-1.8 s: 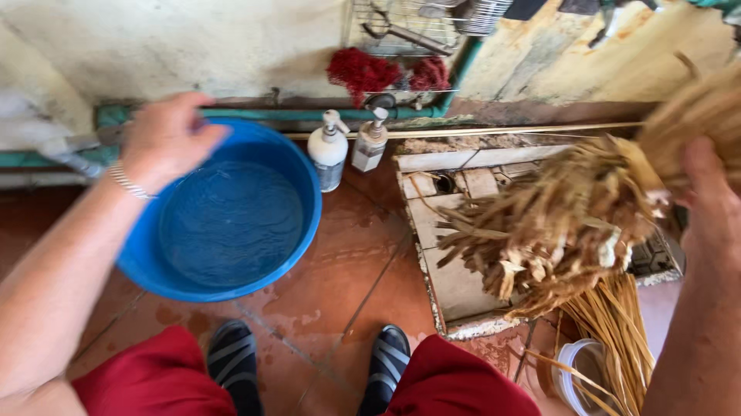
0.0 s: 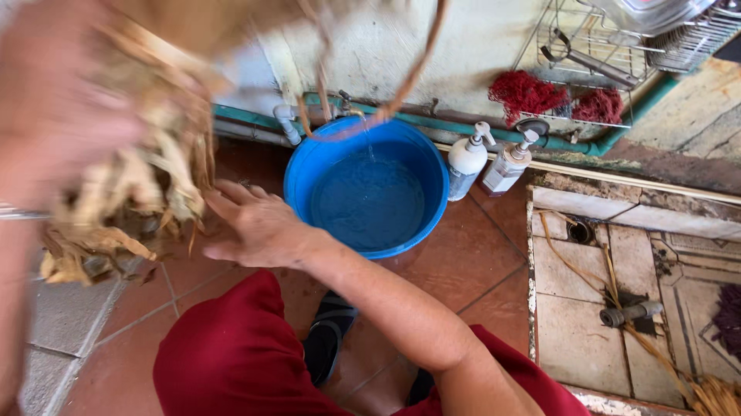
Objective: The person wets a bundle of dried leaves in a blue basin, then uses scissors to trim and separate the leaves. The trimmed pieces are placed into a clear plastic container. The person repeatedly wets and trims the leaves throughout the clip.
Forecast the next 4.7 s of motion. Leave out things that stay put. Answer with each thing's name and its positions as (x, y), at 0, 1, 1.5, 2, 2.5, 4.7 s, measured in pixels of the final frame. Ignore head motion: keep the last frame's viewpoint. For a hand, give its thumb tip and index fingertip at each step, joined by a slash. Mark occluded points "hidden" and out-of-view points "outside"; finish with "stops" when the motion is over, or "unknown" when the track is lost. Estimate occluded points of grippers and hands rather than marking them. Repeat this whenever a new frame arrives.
large tied bundle of dried leaves: (145, 104) (269, 221) (281, 221) (276, 220) (273, 210) (334, 174)
left hand: (153, 96)/(133, 47) (357, 201)/(355, 161) (365, 179)/(353, 155) (369, 150)/(358, 159) (366, 126)/(359, 132) (329, 185)/(330, 157)
right hand: (216, 256)/(209, 190) (368, 137)/(370, 139) (381, 113)/(385, 114) (382, 139)/(392, 138) (377, 124)/(384, 117) (585, 312)/(637, 310)

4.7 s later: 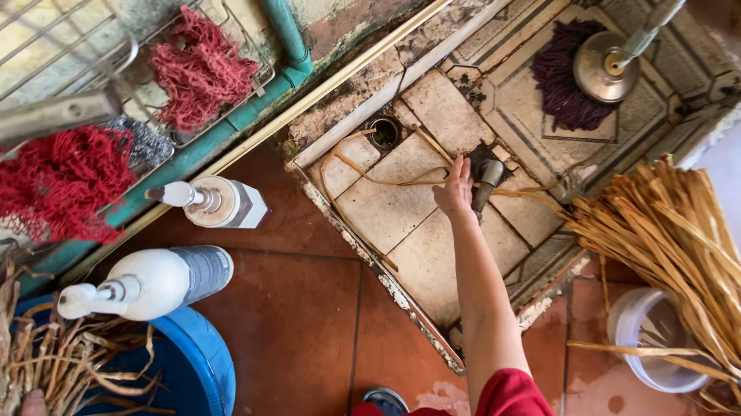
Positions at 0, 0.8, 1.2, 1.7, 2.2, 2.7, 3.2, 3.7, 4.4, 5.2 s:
large tied bundle of dried leaves: (46, 364) (33, 369) (24, 375) (43, 355) (79, 348) stops
small bunch of dried leaf strands: (376, 181) (379, 187) (359, 208) (450, 174) (230, 387) (224, 394) (206, 406) (306, 394) (203, 392) (209, 384)
left hand: (56, 382)/(1, 367) (51, 397)/outside (55, 401)/(5, 383) (66, 382)/(1, 364) (204, 357)/(241, 336) (194, 327)/(203, 332) (191, 359)/(201, 352) (286, 331)/(304, 320) (155, 311)/(174, 323) (211, 324)/(215, 322)
right hand: (429, 185)/(462, 144) (372, 185)/(377, 186) (330, 198)/(342, 202) (444, 166)/(439, 166) (249, 358)/(246, 343) (473, 233)/(483, 212) (521, 244)/(531, 242) (428, 302)/(431, 286) (586, 318)/(597, 302) (547, 272)/(548, 268)

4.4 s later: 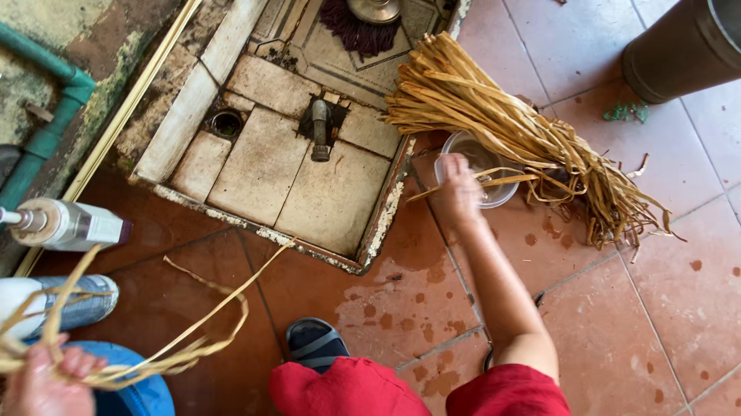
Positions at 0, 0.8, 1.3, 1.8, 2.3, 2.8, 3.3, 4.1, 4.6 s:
small bunch of dried leaf strands: (110, 372) (121, 363) (64, 356) outside outside outside outside outside outside
left hand: (42, 335)/(69, 341) (117, 333)/(122, 330) outside outside outside outside outside outside outside
right hand: (432, 181)/(431, 164) (363, 151)/(362, 148) outside/(27, 282) outside outside outside outside outside outside

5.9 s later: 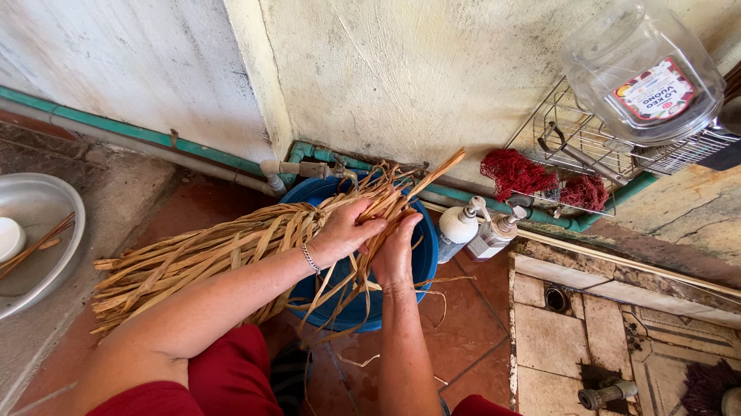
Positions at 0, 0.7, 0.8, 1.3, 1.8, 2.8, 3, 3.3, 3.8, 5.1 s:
small bunch of dried leaf strands: (376, 231) (369, 236) (370, 237) (357, 229) (341, 253) (463, 242) (463, 238) (401, 260) (356, 275) (420, 269)
left hand: (387, 225)/(386, 208) (380, 215)/(385, 208) (385, 224)/(384, 215) (363, 179)/(372, 174) (388, 212)/(389, 213) (355, 252)/(352, 263) (358, 255)/(354, 265) (366, 263)/(361, 264) (343, 246)/(339, 241) (371, 265)/(376, 237)
right hand: (420, 214)/(382, 195) (395, 212)/(387, 199) (397, 212)/(390, 200) (373, 219)/(368, 211) (396, 216)/(382, 203) (699, 216)/(667, 225) (656, 215)/(624, 217) (422, 219)/(418, 222) (357, 277)/(362, 266) (426, 221)/(419, 223)

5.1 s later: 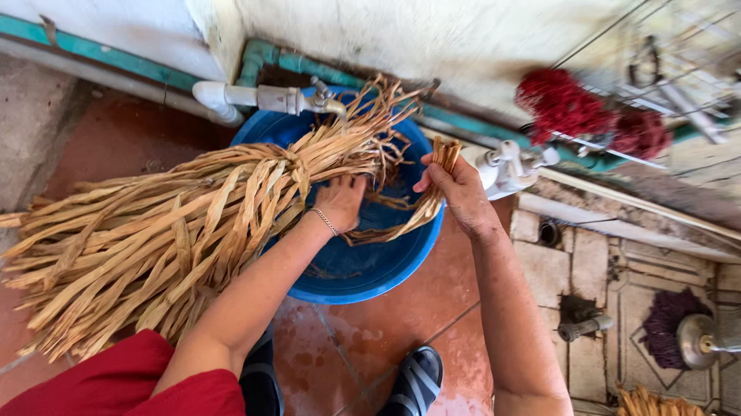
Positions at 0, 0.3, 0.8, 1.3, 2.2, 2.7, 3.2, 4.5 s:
small bunch of dried leaf strands: (417, 217) (435, 180) (482, 176) (546, 209) (555, 264) (556, 262) (541, 242) (393, 321)
left hand: (358, 210)/(363, 173) (466, 172)/(472, 135) (506, 186)/(489, 183) (560, 228)/(533, 231) (451, 272)/(439, 267) (403, 245)/(392, 239) (365, 220)/(354, 216) (453, 204)/(457, 219)
right hand: (430, 161)/(421, 162) (474, 135)/(450, 132) (525, 103)/(507, 129) (616, 118)/(596, 142) (738, 229)/(719, 233) outside outside (459, 340)/(453, 333)

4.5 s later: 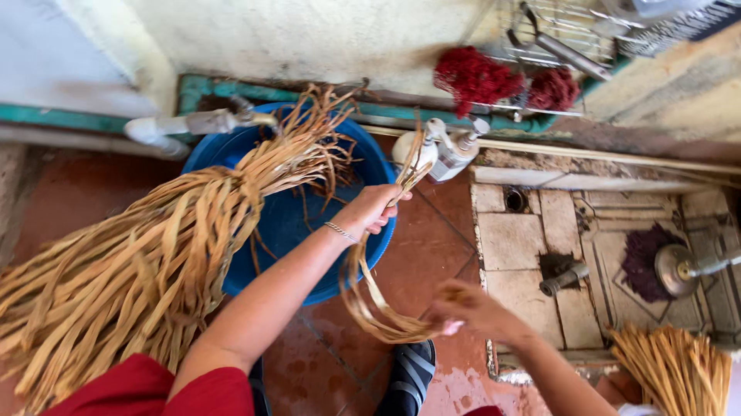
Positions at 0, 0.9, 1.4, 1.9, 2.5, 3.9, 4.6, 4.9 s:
small bunch of dried leaf strands: (370, 306) (333, 312) (325, 276) (343, 284) (366, 283) (387, 294) (525, 314) (561, 343)
black scissors: hidden outside outside outside (466, 368) (495, 384) outside outside
left hand: (402, 183)/(411, 198) (371, 248)/(374, 251) (372, 230)/(374, 223) (396, 243)/(394, 242) (425, 246)/(426, 252) (448, 275)/(445, 278) (567, 257)/(560, 263) (602, 395)/(609, 374)
right hand: (436, 309)/(432, 306) outside outside outside (478, 375)/(442, 341) (477, 370)/(490, 362) (445, 398)/(470, 384) (483, 352)/(535, 340)

